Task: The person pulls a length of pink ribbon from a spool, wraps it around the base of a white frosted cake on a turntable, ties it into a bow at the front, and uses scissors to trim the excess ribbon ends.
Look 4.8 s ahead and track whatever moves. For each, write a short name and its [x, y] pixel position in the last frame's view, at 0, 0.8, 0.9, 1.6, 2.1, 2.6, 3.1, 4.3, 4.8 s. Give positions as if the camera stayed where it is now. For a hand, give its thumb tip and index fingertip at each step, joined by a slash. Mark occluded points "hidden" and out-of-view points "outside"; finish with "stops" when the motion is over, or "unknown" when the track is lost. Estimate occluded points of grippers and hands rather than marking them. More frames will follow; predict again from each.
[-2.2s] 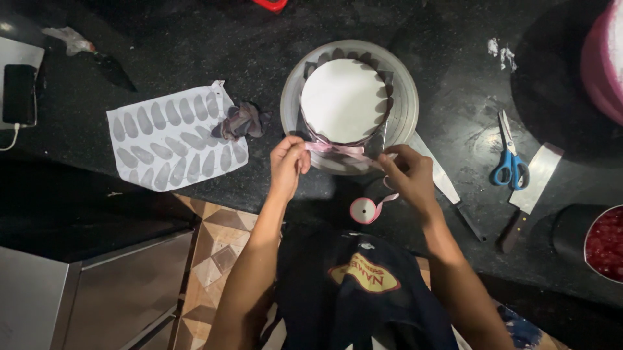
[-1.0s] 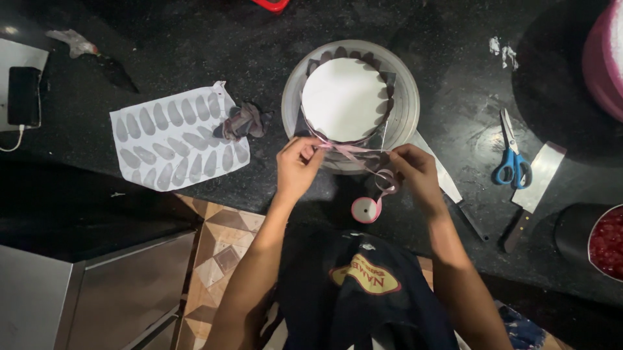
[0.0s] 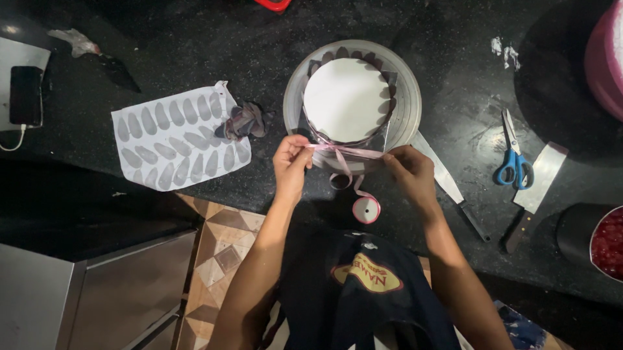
right hand: [386, 157]/[386, 159] [347, 163]/[350, 161] [349, 162]/[352, 162] [357, 161]/[360, 161] [362, 159]/[366, 156] [345, 169]/[361, 170] [350, 162]/[351, 158] stops

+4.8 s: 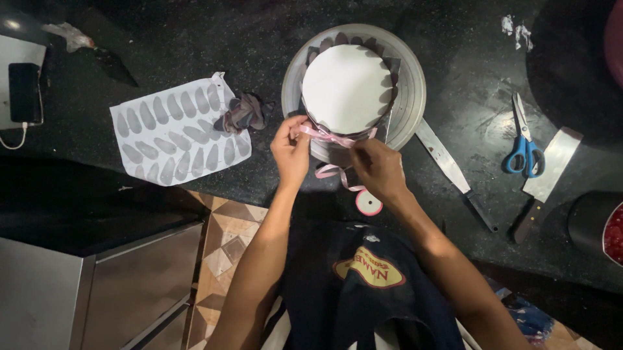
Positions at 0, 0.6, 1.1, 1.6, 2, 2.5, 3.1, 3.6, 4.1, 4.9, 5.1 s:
pink ribbon: [329, 137] [327, 136] [360, 141] stops
left hand: [308, 128]/[306, 119] [306, 125]/[304, 117] [302, 105]/[307, 86] [331, 86]/[341, 65] [332, 95]/[339, 76] [330, 98]/[337, 82] [330, 103]/[334, 86] [329, 103]/[332, 89] [313, 93]/[341, 81] [299, 86]/[334, 72] [302, 76]/[337, 62]
right hand: [353, 151]/[356, 146] [353, 152]/[357, 147] [438, 104]/[436, 94] [444, 99]/[423, 81] [450, 104]/[424, 83] [456, 104]/[422, 78] [459, 102]/[422, 77] [459, 96]/[419, 73] [477, 110]/[448, 86] [457, 118]/[423, 94] [451, 110]/[416, 88]

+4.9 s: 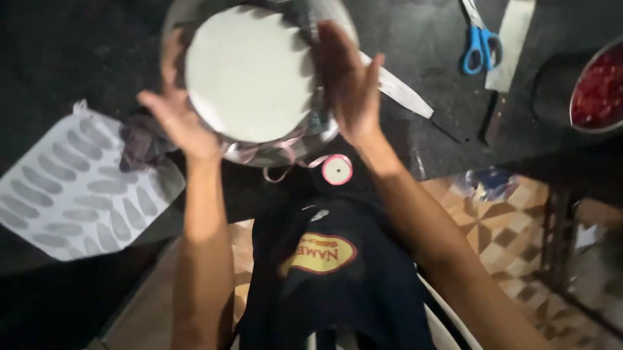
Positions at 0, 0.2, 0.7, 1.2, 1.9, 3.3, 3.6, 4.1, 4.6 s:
pink ribbon: [268, 151] [268, 151] [268, 151] [286, 139] [286, 137] [298, 146] [295, 149] [287, 149] [289, 152]
left hand: [140, 99]/[185, 46] [129, 97]/[176, 35] [131, 96]/[176, 38] [249, 143]/[232, 133] [260, 130]/[256, 122] [267, 139]/[256, 129] [280, 145]/[265, 134] [289, 155]/[280, 141] [289, 151]/[280, 143]
right hand: [384, 58]/[329, 24] [372, 54]/[316, 23] [374, 48]/[320, 18] [328, 122]/[333, 113] [330, 129]/[332, 124] [399, 197]/[397, 195] [333, 171]/[337, 158] [311, 146]/[305, 146] [312, 147]/[308, 153]

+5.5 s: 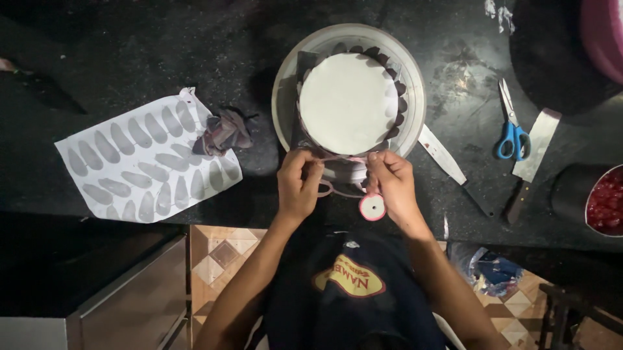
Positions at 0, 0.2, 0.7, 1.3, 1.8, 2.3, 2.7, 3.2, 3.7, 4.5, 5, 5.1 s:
pink ribbon: [345, 159] [345, 159] [342, 156] [342, 157] [342, 156] [344, 153] [343, 153] [343, 162] [361, 181] [360, 192] [357, 162] [356, 163]
white frosted cake on turntable: [349, 104] [349, 104] [349, 104] [349, 104] [349, 104] [349, 104] [349, 104] [349, 104] [349, 104] [352, 97] [342, 90] [343, 92]
left hand: [320, 162]/[316, 161] [320, 160]/[317, 160] [319, 160]/[318, 161] [328, 162]/[323, 154] [340, 162]/[338, 168] [337, 161]/[339, 163] [339, 161]/[338, 165] [330, 157]/[335, 162] [322, 155]/[326, 158] [349, 162]/[351, 163] [354, 164]/[358, 171] [353, 165]/[358, 170]
right hand: [373, 155]/[370, 169] [374, 154]/[375, 164] [363, 155]/[372, 156] [355, 155]/[376, 160] [353, 153]/[372, 159] [354, 155]/[369, 155] [359, 159]/[366, 158] [355, 160]/[346, 168] [437, 185]/[425, 194] [356, 213]/[351, 222] [339, 190]/[332, 197] [349, 188]/[346, 189]

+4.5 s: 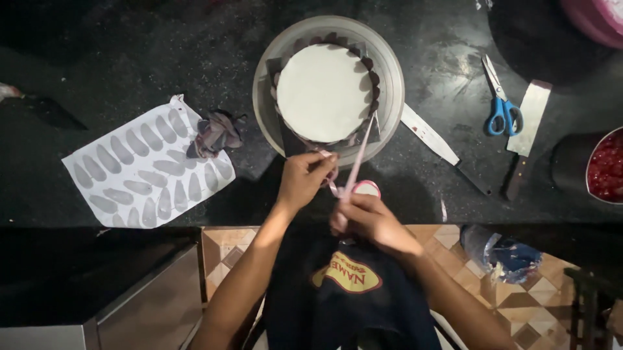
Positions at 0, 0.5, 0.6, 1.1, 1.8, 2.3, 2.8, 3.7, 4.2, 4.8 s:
pink ribbon: [348, 187] [344, 158] [343, 159] [341, 159] [330, 165] [328, 168] [320, 171] [314, 169] [310, 161] [303, 158]
left hand: [333, 158]/[337, 159] [341, 160]/[347, 166] [340, 161]/[347, 166] [335, 169]/[338, 163] [323, 167]/[323, 155] [329, 169]/[313, 157] [306, 182]/[307, 176] [269, 170]/[279, 171] [225, 177]/[233, 182] [204, 174]/[211, 173]
right hand: [344, 207]/[340, 217] [330, 187]/[324, 194] [337, 184]/[336, 186] [346, 154]/[342, 165] [335, 166]/[332, 177] [331, 167]/[325, 176] [332, 167]/[328, 173] [330, 168]/[327, 177] [337, 164]/[337, 165] [355, 140]/[371, 102]

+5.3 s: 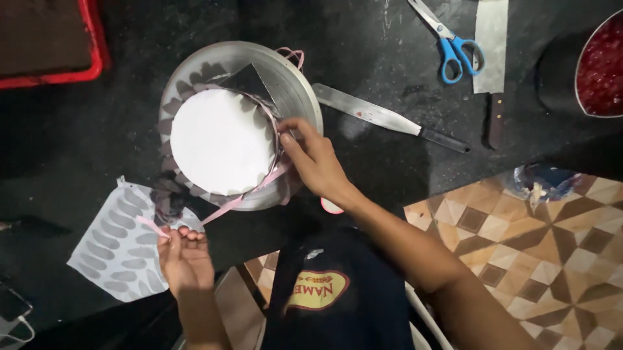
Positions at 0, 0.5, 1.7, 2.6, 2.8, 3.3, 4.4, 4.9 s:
pink ribbon: [248, 193] [252, 204] [245, 205] [251, 184] [262, 185] [274, 177] [260, 185] [263, 185]
left hand: [172, 232]/[169, 228] [175, 232]/[171, 227] [159, 215]/[149, 185] [242, 198]/[222, 186] [260, 194]/[233, 181] [262, 182]/[252, 177] [251, 196]/[243, 193] [251, 192]/[244, 189]
right hand: [284, 139]/[278, 127] [284, 128]/[281, 133] [297, 127]/[282, 112] [315, 117]/[308, 99] [312, 119]/[306, 98] [307, 131]/[303, 98] [279, 184]/[280, 176] [277, 183]/[288, 174]

